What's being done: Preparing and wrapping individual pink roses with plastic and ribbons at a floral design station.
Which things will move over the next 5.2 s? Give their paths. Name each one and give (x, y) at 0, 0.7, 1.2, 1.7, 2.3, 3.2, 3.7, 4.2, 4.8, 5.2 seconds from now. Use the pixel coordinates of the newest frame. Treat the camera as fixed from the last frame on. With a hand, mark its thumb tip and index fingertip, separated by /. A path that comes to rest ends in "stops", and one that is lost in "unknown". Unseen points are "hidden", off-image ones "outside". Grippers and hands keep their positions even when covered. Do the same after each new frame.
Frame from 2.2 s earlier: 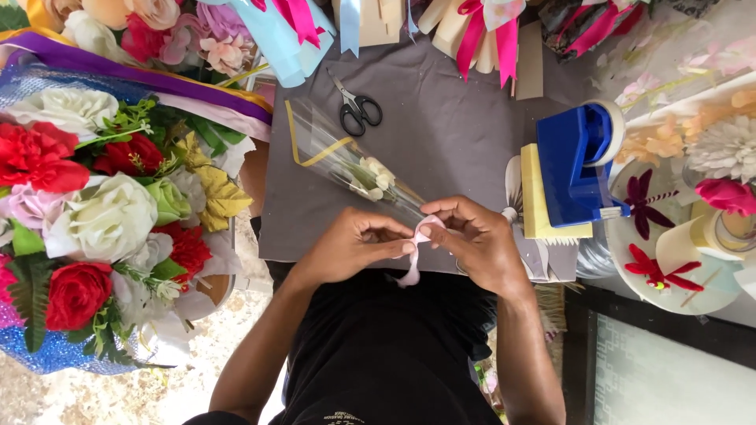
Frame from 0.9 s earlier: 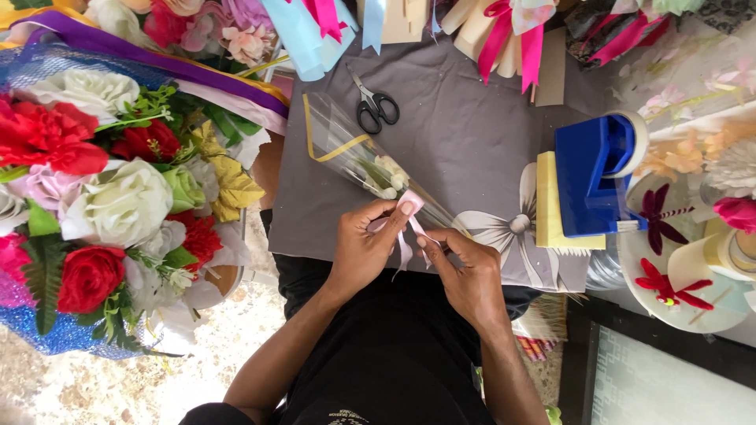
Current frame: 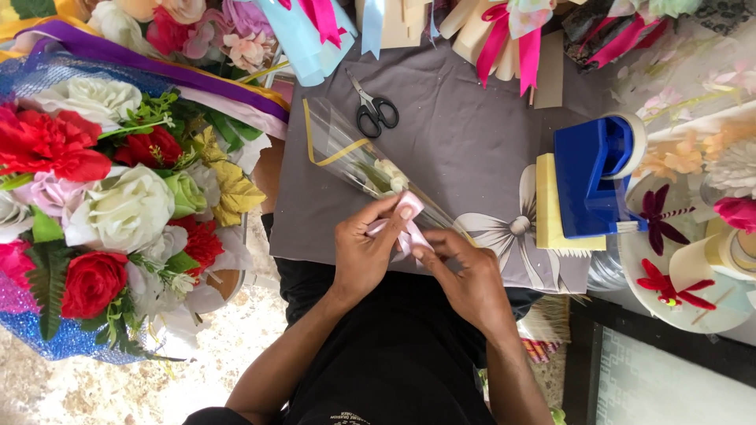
pale pink satin ribbon: (406, 224) (435, 232) (435, 227) (442, 230) (438, 223) (428, 217) (430, 217) (411, 224) (355, 221) (347, 223)
left hand: (408, 209)/(407, 196) (443, 225)/(443, 220) (436, 222)/(436, 211) (441, 240)/(435, 219) (424, 248)/(421, 244) (419, 240)/(425, 230) (409, 235)/(414, 223) (404, 237)/(396, 227) (354, 227)/(351, 218) (439, 248)/(431, 229)
right hand: (412, 252)/(411, 239) (443, 234)/(443, 236) (451, 228)/(450, 233) (459, 224)/(457, 229) (454, 214)/(450, 218) (433, 244)/(437, 246) (437, 246)/(439, 250) (404, 272)/(402, 266) (650, 209)/(652, 209) (638, 203)/(630, 206)

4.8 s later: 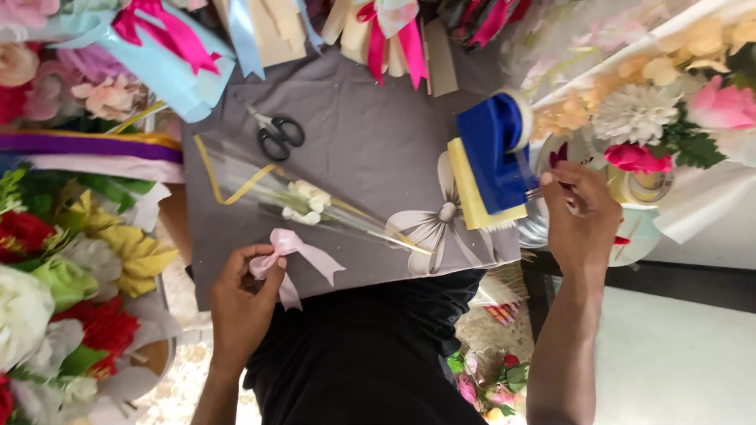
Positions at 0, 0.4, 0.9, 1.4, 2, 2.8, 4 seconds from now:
piece of clear tape: hidden hidden hidden (540, 178) (536, 200) (524, 211) (293, 283)
left hand: (280, 261)/(275, 252) (365, 264)/(353, 246) (514, 207)/(517, 182) (513, 208)/(515, 183) (513, 207)/(515, 185) (509, 208)/(515, 184) (284, 280)/(283, 273)
right hand: (546, 177)/(549, 175) (537, 172)/(532, 175) (533, 167)/(534, 179) (545, 193)/(549, 202) (542, 212)/(543, 222) (524, 210)/(533, 219) (302, 284)/(309, 281)

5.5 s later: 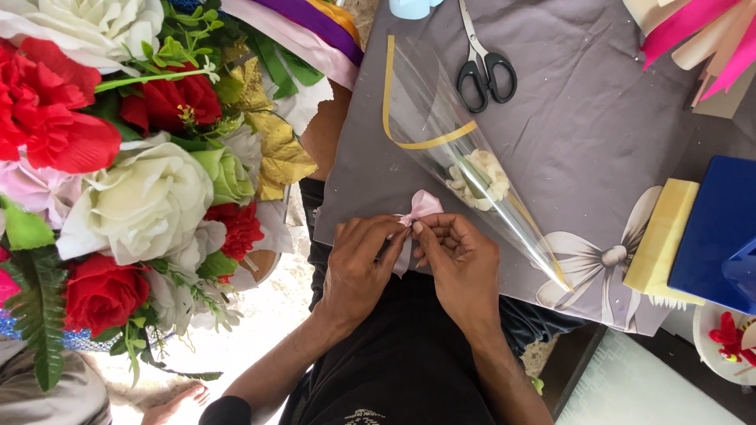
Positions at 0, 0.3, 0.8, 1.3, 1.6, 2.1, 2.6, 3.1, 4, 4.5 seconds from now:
pale pink satin ribbon: (413, 216) (414, 216) (415, 215) (414, 214) (413, 215) (410, 226) (446, 253) (463, 261) (511, 300) (503, 282)
left hand: (405, 231)/(405, 227) (406, 230)/(405, 227) (405, 230)/(405, 227) (405, 231)/(406, 228) (405, 232)/(407, 227) (406, 239)/(381, 205) (453, 272)/(454, 257) (471, 276)/(471, 266) (518, 314)/(523, 313) (515, 296)/(514, 300)
right hand: (417, 224)/(416, 224) (416, 223)/(415, 223) (413, 220)/(414, 223) (412, 215)/(416, 222) (412, 217)/(426, 222) (416, 231)/(424, 231) (459, 271)/(464, 265) (488, 291)/(494, 279) (625, 314)/(636, 296) (536, 321)/(549, 293)

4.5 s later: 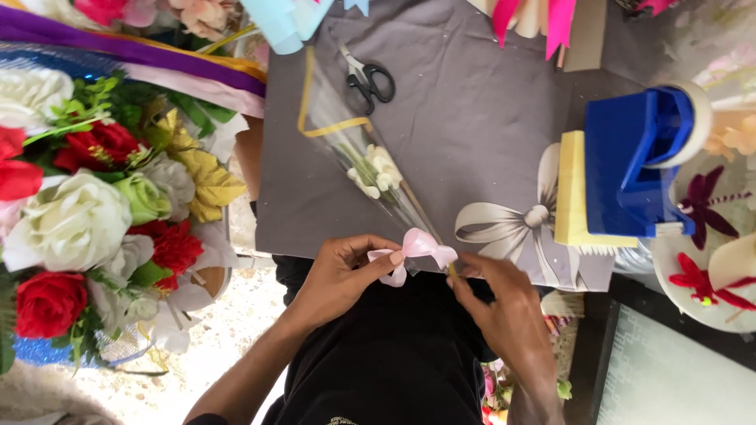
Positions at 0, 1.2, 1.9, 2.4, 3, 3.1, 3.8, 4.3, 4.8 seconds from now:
pale pink satin ribbon: (411, 251) (409, 243) (413, 241) (414, 240) (414, 239) (414, 239) (421, 238) stops
left hand: (401, 254)/(408, 260) (401, 252)/(402, 243) stops
right hand: (453, 283)/(460, 255) (414, 241)/(421, 228) (417, 237)/(424, 226) (416, 236)/(428, 222) (409, 231)/(425, 196) (409, 230)/(425, 195) (423, 249)/(441, 208) (424, 248)/(435, 206) (436, 254)/(453, 213)

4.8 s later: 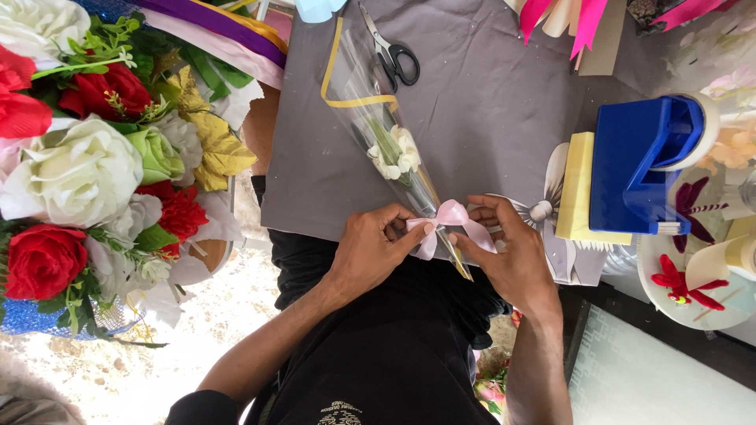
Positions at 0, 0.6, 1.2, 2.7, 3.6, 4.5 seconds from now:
pale pink satin ribbon: (439, 222) (434, 223) (436, 227) (437, 276) (442, 304) hidden
white flower in clear gold-edged cone: (392, 150) (367, 150) hidden hidden hidden outside
left hand: (427, 227)/(417, 228) (425, 229)/(415, 227) (404, 221)/(386, 214) (410, 207)/(383, 174) (431, 226)/(427, 192) (484, 270)/(479, 253)
right hand: (452, 238)/(470, 200) (437, 212)/(459, 175) (444, 272)/(462, 260) (457, 311)/(460, 306) (436, 239)/(487, 183) outside

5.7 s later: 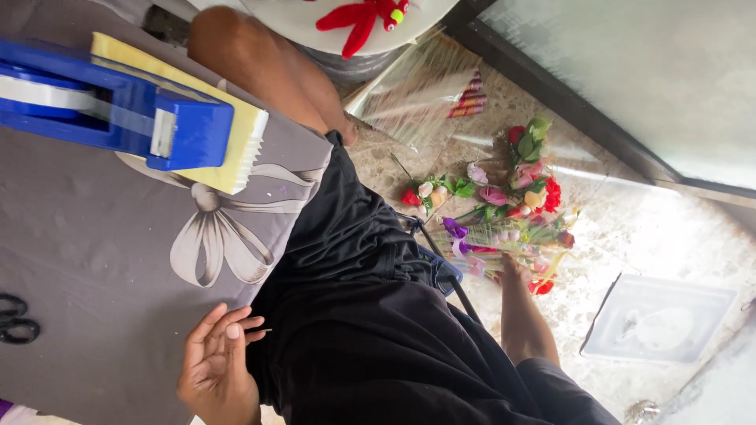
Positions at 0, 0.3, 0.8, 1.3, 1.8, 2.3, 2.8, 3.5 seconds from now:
white flower in clear gold-edged cone: (520, 257) (511, 249) (455, 268) hidden hidden hidden hidden hidden
clear white-striped plastic sheet: (413, 97) (413, 97) (413, 97) (397, 98) (394, 97) (389, 133) (146, 402) outside
left hand: (235, 324)/(224, 306) (236, 324)/(225, 306) (223, 333)/(214, 316) (224, 345)/(209, 327) (232, 352)/(215, 325) (150, 368)/(144, 348) outside/(102, 409) outside/(54, 410)
right hand: (506, 252)/(520, 274) (517, 247)/(530, 268) (414, 152)/(426, 170) (374, 84)/(370, 85) (384, 76)/(387, 84) (467, 116)/(458, 119) (274, 340)/(259, 266) outside

